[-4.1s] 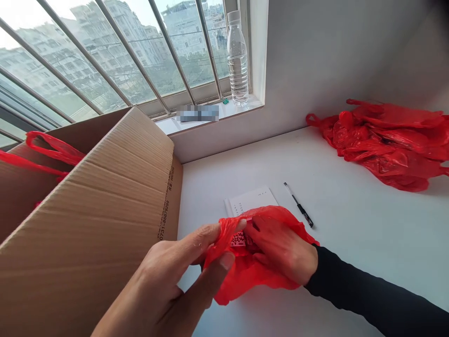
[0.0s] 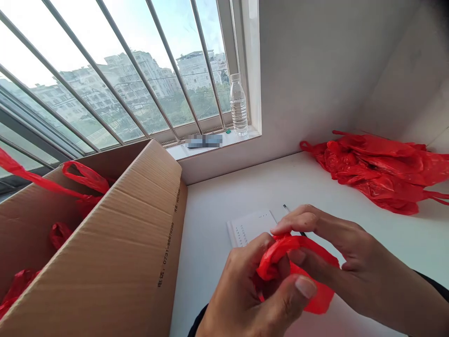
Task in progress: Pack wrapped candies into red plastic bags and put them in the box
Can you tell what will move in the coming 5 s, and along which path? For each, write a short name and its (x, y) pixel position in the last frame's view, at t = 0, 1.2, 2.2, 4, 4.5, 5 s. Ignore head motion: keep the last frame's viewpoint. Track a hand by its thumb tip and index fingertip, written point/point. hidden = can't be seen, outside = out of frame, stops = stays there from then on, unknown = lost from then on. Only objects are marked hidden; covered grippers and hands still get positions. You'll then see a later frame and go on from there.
red plastic bag with candies: (300, 270) (285, 283) (270, 274) (262, 243) (262, 243) (266, 241)
left hand: (316, 273)/(294, 272) (286, 237)/(274, 272) (252, 252)/(260, 238) (237, 267)/(242, 288) unknown
right hand: (292, 252)/(276, 238) (282, 238)/(275, 236) (271, 252)/(258, 237) (274, 199)/(278, 209) (274, 196)/(279, 204) (276, 192)/(280, 197)

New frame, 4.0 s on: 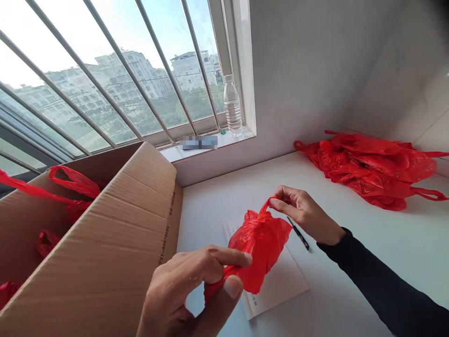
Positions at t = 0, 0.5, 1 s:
right hand: (269, 200)/(273, 209) (269, 196)/(274, 205) (271, 192)/(275, 198)

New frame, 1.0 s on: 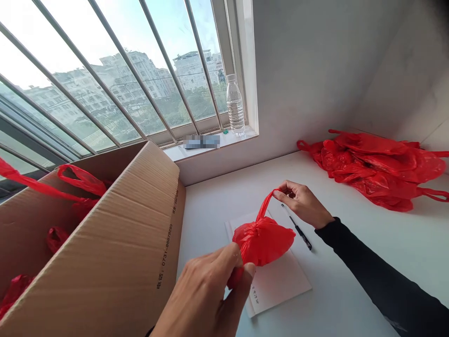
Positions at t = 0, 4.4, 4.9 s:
red plastic bag with candies: hidden (354, 162) (369, 163)
right hand: (273, 192)/(277, 197) (346, 165)/(349, 163) (372, 157)/(372, 156)

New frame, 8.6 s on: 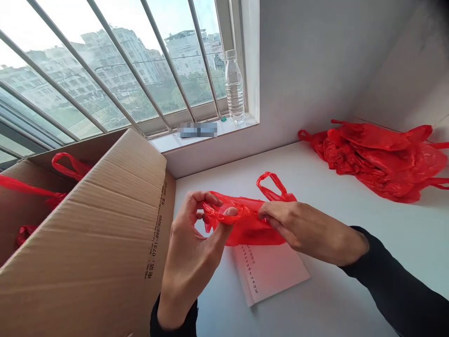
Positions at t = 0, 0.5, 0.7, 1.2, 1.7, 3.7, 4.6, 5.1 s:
red plastic bag with candies: (248, 219) (253, 233) (251, 232) (248, 236) (251, 237) (256, 240) (262, 232) (262, 234)
left hand: (234, 208)/(219, 205) (233, 224)/(243, 222) (240, 227)/(236, 219) (231, 218)/(221, 231) (235, 230)/(234, 277) (239, 238)/(238, 218) (251, 242)/(250, 217) (249, 243)/(246, 212)
right hand: (273, 219)/(268, 230) (258, 223)/(247, 224) (257, 227)/(244, 219) (258, 229)/(250, 228) (258, 224)/(250, 221) (255, 241)/(251, 237) (269, 221)/(265, 220) (274, 233)/(269, 239)

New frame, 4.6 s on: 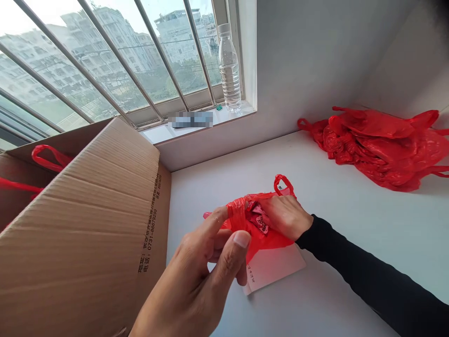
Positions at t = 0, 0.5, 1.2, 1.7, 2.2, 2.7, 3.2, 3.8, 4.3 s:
red plastic bag with candies: (257, 225) (257, 227) (260, 221) (258, 218) (252, 210) (266, 245) (280, 267) (262, 264) (254, 264)
left hand: (242, 238)/(243, 211) (240, 239)/(238, 206) (238, 234)/(242, 208) (224, 218)/(238, 217) unknown
right hand: (265, 213)/(260, 213) (269, 225)/(265, 231) (275, 210)/(275, 215) (280, 188)/(271, 173) (309, 167)/(312, 173) (312, 190)/(314, 180) (279, 231)/(253, 217) (272, 216)/(270, 221) (254, 262)/(234, 191)

